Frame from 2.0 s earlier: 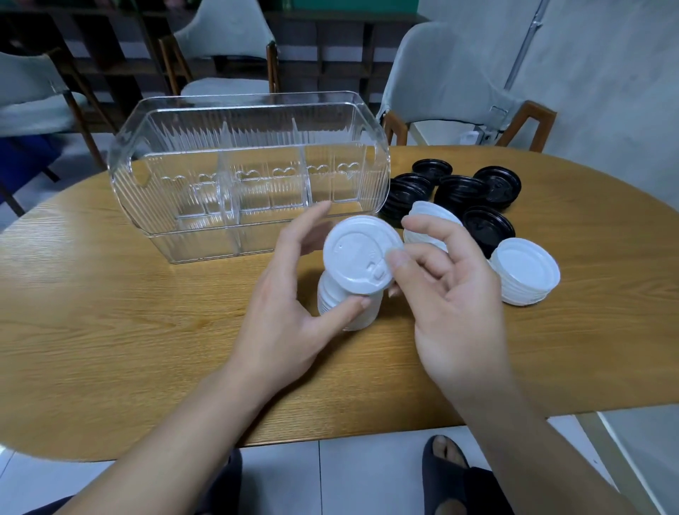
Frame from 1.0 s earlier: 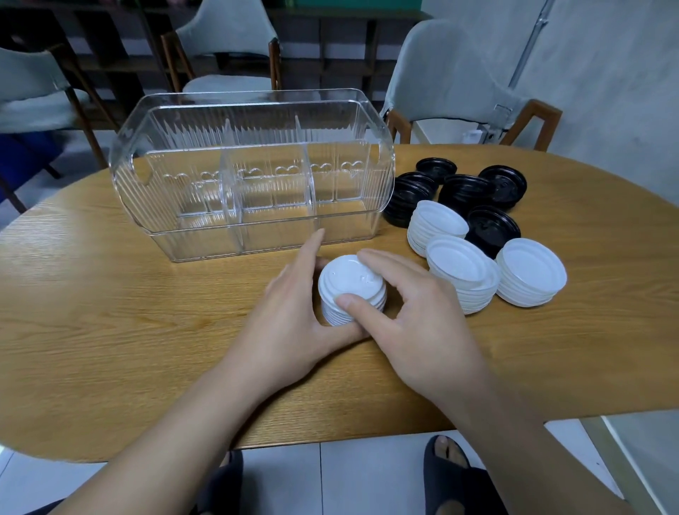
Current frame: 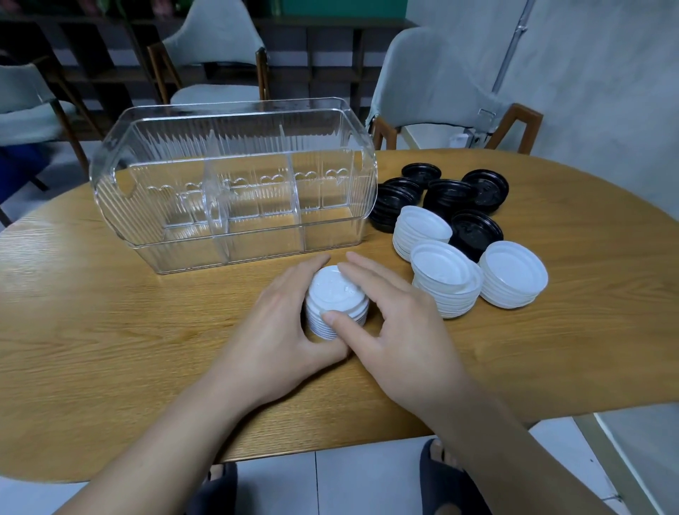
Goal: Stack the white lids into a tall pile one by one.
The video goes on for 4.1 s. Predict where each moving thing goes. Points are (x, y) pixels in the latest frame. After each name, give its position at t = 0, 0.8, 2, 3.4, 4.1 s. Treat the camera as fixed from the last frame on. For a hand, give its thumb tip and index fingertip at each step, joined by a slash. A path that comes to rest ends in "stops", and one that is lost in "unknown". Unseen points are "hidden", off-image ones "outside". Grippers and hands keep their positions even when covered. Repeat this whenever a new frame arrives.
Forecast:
white plastic cup lid: (441, 264) (432, 260) (343, 262) (335, 290) (340, 288)
left hand: (348, 336)/(332, 257) (357, 317)/(334, 261) (351, 306)/(322, 234) (349, 335)/(311, 232) (362, 322)/(336, 259)
right hand: (331, 314)/(340, 265) (417, 279)/(426, 282) (385, 248)/(372, 240) (331, 314)/(337, 260) (373, 284)/(378, 255)

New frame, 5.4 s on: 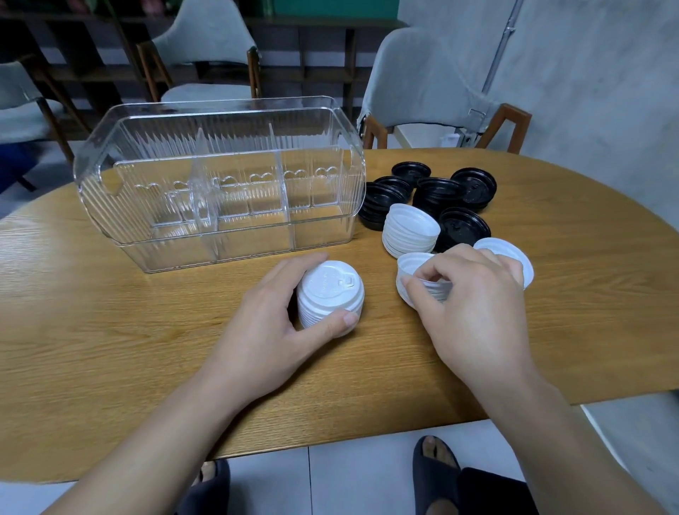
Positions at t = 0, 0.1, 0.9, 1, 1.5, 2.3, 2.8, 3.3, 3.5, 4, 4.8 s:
white plastic cup lid: (421, 268) (422, 268) (338, 267) (337, 268) (328, 272) (327, 284) stops
white plastic cup lid: hidden hidden hidden hidden (434, 269) (434, 269) (434, 269) (434, 269) (434, 269) (420, 270) (389, 249)
left hand: (352, 316)/(329, 258) (351, 317)/(328, 256) (343, 314)/(317, 235) (343, 313)/(314, 239) (337, 307)/(304, 268) (342, 333)/(313, 235) (337, 335)/(319, 250) (354, 327)/(330, 255) (350, 317)/(330, 256) (349, 316)/(329, 256) (348, 313)/(320, 244)
right hand: (409, 278)/(419, 288) (416, 271)/(423, 283) (382, 242)/(361, 258) (379, 242)/(361, 250) (310, 302)/(341, 251) (324, 309)/(330, 265) (318, 307)/(335, 258) (357, 286)/(365, 256) (392, 285)/(404, 267) (412, 289)/(420, 306) (401, 251)/(402, 248)

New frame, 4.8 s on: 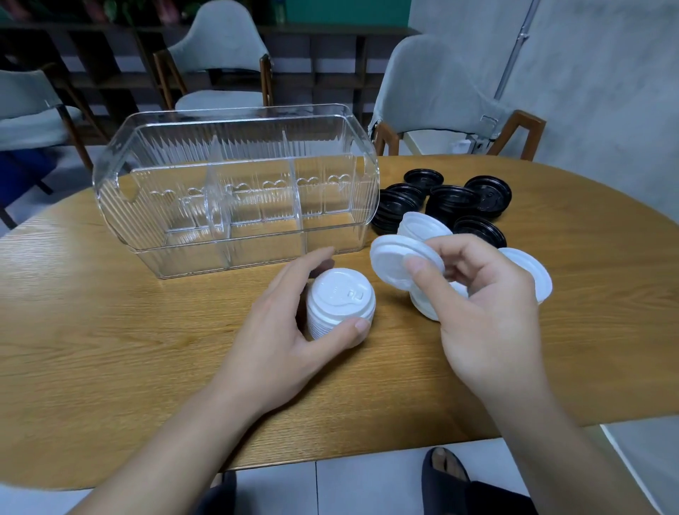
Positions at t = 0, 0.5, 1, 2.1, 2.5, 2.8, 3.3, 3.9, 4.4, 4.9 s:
white plastic cup lid: (406, 261) (360, 295) (333, 283) (343, 291) (351, 290) (351, 290) (351, 290) (351, 290) hidden hidden
white plastic cup lid: (429, 297) (429, 297) (429, 297) (429, 297) (429, 297) (429, 297) (433, 280) (416, 266) (369, 281) (355, 279)
left hand: (362, 324)/(334, 253) (374, 341)/(345, 252) (363, 323)/(315, 262) (361, 337)/(326, 245) (377, 342)/(344, 259) (382, 332)/(352, 266) (382, 329)/(352, 257) (376, 331)/(346, 249) (373, 321)/(347, 245) (374, 320)/(328, 259)
right hand: (417, 263)/(418, 260) (384, 260)/(373, 255) (320, 328)/(350, 250) (335, 313)/(343, 263) (385, 288)/(384, 258) (402, 314)/(413, 286) (422, 308)/(432, 314) (441, 256)/(435, 270) (403, 254)/(389, 256) (348, 308)/(372, 245)

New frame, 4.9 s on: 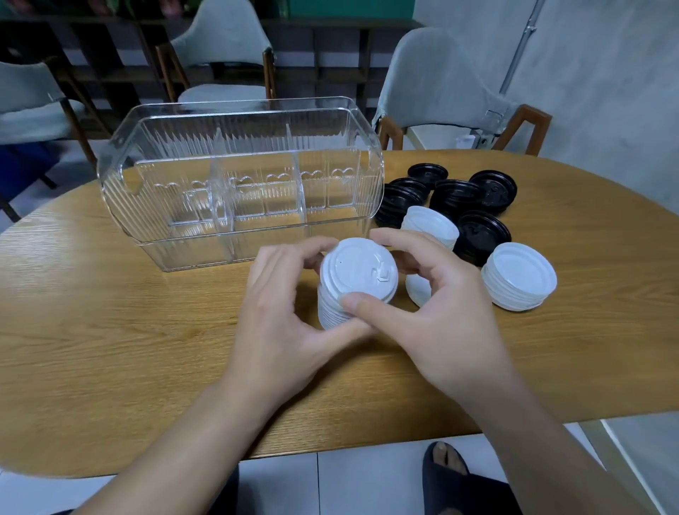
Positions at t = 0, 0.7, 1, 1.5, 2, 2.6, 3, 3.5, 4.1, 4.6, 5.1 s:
white plastic cup lid: (421, 288) (421, 288) (421, 288) (421, 288) (421, 288) (427, 284) (431, 239) (372, 272) (366, 271) (364, 270) (353, 279)
left hand: (378, 312)/(333, 252) (378, 320)/(334, 232) (377, 327)/(329, 232) (373, 326)/(344, 249) (370, 307)/(346, 249) (369, 306)/(346, 251) (375, 316)/(344, 244) (378, 316)/(347, 235) (366, 306)/(336, 238) (382, 320)/(326, 225) (375, 322)/(324, 225)
right hand: (352, 300)/(377, 238) (349, 298)/(357, 253) (353, 300)/(360, 254) (349, 300)/(366, 252) (407, 304)/(422, 287) (411, 298)/(423, 305) (445, 244)/(440, 250) (407, 255)/(392, 238) (354, 311)/(376, 230) (353, 293)/(376, 240) (345, 302)/(359, 252)

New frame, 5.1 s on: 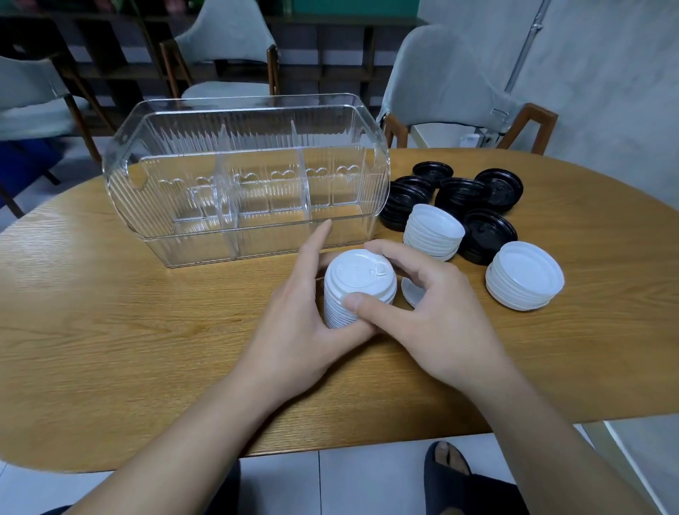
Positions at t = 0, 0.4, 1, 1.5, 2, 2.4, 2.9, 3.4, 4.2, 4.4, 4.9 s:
white plastic cup lid: (415, 291) (415, 291) (415, 291) (436, 285) (444, 230) (403, 253) (378, 262) (384, 258) (361, 270) stops
left hand: (381, 320)/(330, 222) (378, 320)/(344, 235) (381, 315)/(349, 243) (380, 316)/(349, 244) (380, 316)/(350, 243) (381, 313)/(346, 222) (382, 303)/(343, 238) (388, 322)/(341, 231) (379, 324)/(337, 225) (377, 325)/(337, 225) (378, 318)/(351, 242)
right hand: (351, 299)/(365, 249) (346, 298)/(367, 252) (407, 301)/(416, 283) (411, 293)/(427, 307) (479, 225)/(461, 228) (443, 230)/(433, 222) (389, 258)/(401, 221) (373, 281)/(395, 226) (363, 299)/(360, 246) (362, 295)/(361, 243) (352, 293)/(366, 241)

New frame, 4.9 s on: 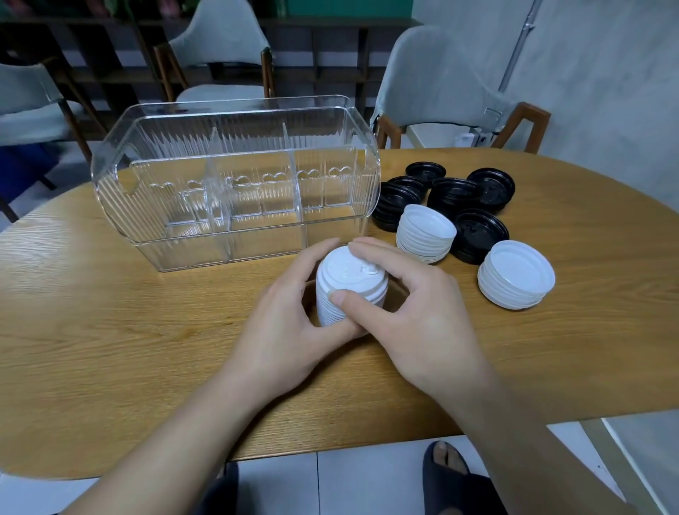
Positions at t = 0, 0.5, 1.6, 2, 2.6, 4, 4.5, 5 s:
short stack of white lids: (424, 237) (418, 235) (397, 266) (394, 274) stops
white plastic cup lid: (430, 222) (419, 217) (399, 249) (407, 249) (377, 231) (340, 265) stops
left hand: (369, 319)/(341, 243) (367, 311)/(338, 242) (366, 311)/(339, 245) (366, 312)/(336, 241) (368, 309)/(315, 211) (364, 312)/(315, 217) (363, 312)/(311, 219) (367, 312)/(328, 231)
right hand: (342, 295)/(355, 242) (409, 243)/(416, 212) (397, 269)/(398, 278) (408, 261)/(406, 260) (413, 234)/(402, 219) (328, 286)/(356, 227) (338, 296)/(357, 217) (351, 272)/(372, 220)

